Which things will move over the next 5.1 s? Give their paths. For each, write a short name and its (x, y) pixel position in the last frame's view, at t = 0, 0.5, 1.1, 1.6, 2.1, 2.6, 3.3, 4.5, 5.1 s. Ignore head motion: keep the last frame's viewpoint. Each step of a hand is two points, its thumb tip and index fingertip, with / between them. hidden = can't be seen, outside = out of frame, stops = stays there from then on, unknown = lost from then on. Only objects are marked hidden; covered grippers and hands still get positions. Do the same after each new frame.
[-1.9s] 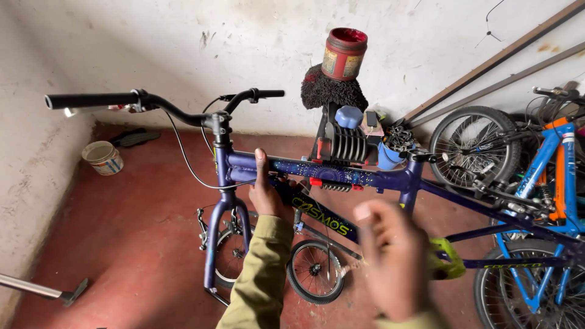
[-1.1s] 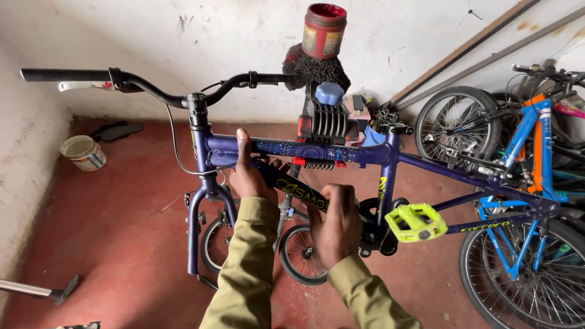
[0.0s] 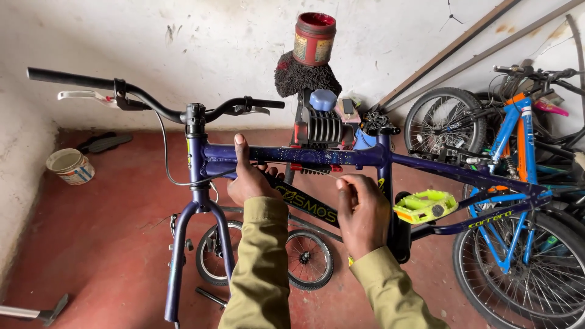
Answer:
brake cable with curved metal guide: (324, 175) (339, 166) (345, 168) (351, 167) (361, 173) (368, 172) (361, 170) (391, 180) (423, 191)
left hand: (237, 136)/(245, 165) (238, 135)/(246, 166) (237, 137)/(246, 168) (238, 139)/(245, 166) (236, 141)/(248, 161) (233, 143)/(252, 158) (224, 141)/(239, 143) (378, 190)/(379, 199) (405, 183)/(410, 179)
right hand: (342, 183)/(339, 181) (359, 170)/(359, 170) (366, 172)/(364, 171) (369, 170)/(382, 170) (375, 178)/(391, 184) (384, 175)/(385, 176) (376, 177)/(375, 175) (402, 190)/(408, 186) (461, 212)/(453, 200)

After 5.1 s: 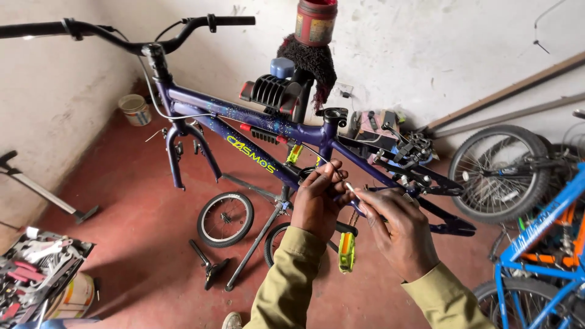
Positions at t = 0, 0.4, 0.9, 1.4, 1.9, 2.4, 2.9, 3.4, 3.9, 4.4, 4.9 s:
brake cable with curved metal guide: (339, 175) (334, 177) (336, 180) (339, 174) (335, 170) (346, 162) (351, 147) (373, 143) (376, 142) (384, 135) (375, 147)
left hand: (330, 166)/(340, 165) (339, 188)/(344, 175) (340, 187)/(344, 176) (346, 184)/(353, 170) (346, 182)/(346, 165) (338, 153)/(326, 157) (368, 138)/(365, 137) (384, 151)/(375, 126) (381, 151)/(374, 146) (374, 149)/(381, 150) (360, 161)/(362, 149)
right hand: (364, 206)/(356, 189) (378, 202)/(392, 181) (384, 194)/(373, 188) (379, 166)/(377, 172) (369, 126)/(363, 131) (380, 123)/(378, 125) (374, 123)/(370, 123) (375, 135)/(376, 122) (374, 122)/(372, 122) (389, 120)/(387, 117) (380, 125)/(375, 126)

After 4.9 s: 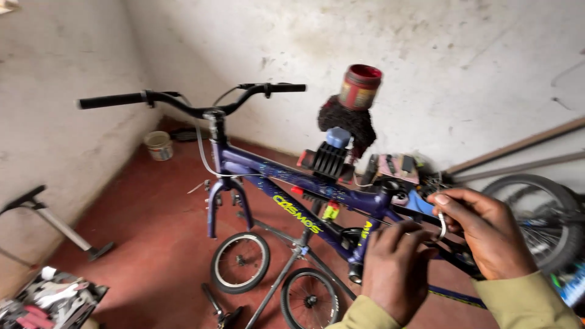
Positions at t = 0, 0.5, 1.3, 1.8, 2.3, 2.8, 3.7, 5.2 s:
brake cable with curved metal guide: (441, 227) (440, 214) (448, 218) (445, 229) (446, 231) (448, 234) (452, 202) (442, 199)
left hand: (432, 245)/(435, 233) (446, 232)/(438, 235) (441, 224)/(448, 238) (428, 235)/(435, 250) (433, 228)/(424, 246) (442, 230)/(439, 242) (462, 205)/(451, 205) (443, 220)/(440, 214)
right hand: (441, 200)/(432, 199) (443, 205)/(433, 208) (464, 243)/(466, 228) (470, 247)/(457, 233) (458, 255)/(456, 233) (459, 251)/(455, 231) (483, 202)/(479, 191) (453, 197)/(451, 195)

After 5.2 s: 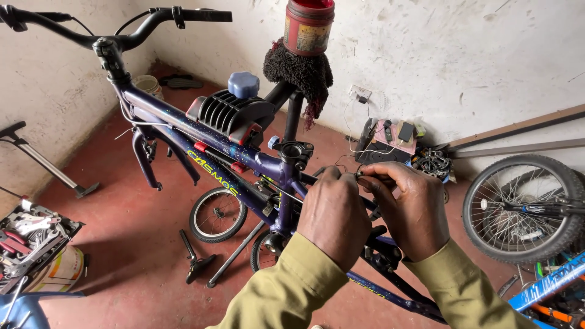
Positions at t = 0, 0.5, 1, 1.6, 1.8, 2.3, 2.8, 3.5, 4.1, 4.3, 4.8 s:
left hand: (350, 202)/(352, 194) (355, 195)/(358, 181) (349, 186)/(351, 171) stops
right hand: (362, 176)/(362, 173) (364, 176)/(363, 170) (356, 181)/(359, 172) (361, 168)/(358, 166) (363, 172)/(358, 158) (369, 180)/(362, 160) (364, 179)/(365, 164) (353, 178)/(358, 166) (360, 176)/(362, 164) (364, 172)/(360, 164) (358, 175)/(361, 169)

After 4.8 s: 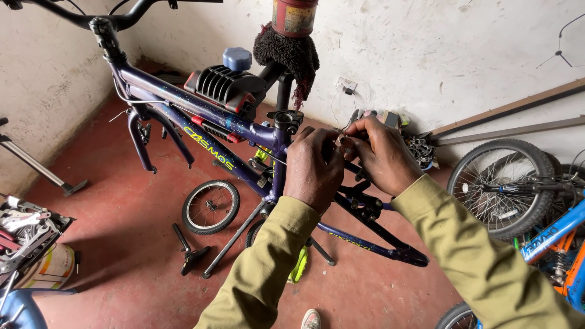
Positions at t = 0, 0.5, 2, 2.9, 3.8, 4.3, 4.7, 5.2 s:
left hand: (340, 148)/(338, 136) (347, 145)/(350, 140) (337, 149)/(342, 145) (343, 145)/(346, 148) (337, 153)/(344, 148) (338, 153)/(345, 145) (340, 154)/(344, 145) (341, 158)/(346, 152)
right hand: (345, 140)/(348, 134) (349, 137)/(349, 135) (349, 140)/(346, 134) (343, 131)/(357, 143) (340, 139)/(365, 150) (350, 143)/(348, 138) (359, 142)/(354, 142) (349, 143)/(361, 151)

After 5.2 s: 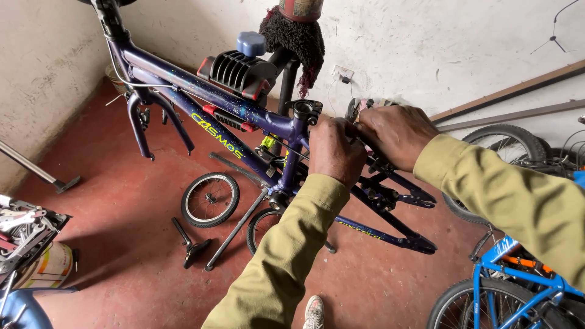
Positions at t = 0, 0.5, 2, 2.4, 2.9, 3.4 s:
left hand: (355, 142)/(359, 136) (357, 140)/(356, 133) outside outside outside outside
right hand: (362, 127)/(374, 135) (381, 114)/(386, 144) outside outside outside outside

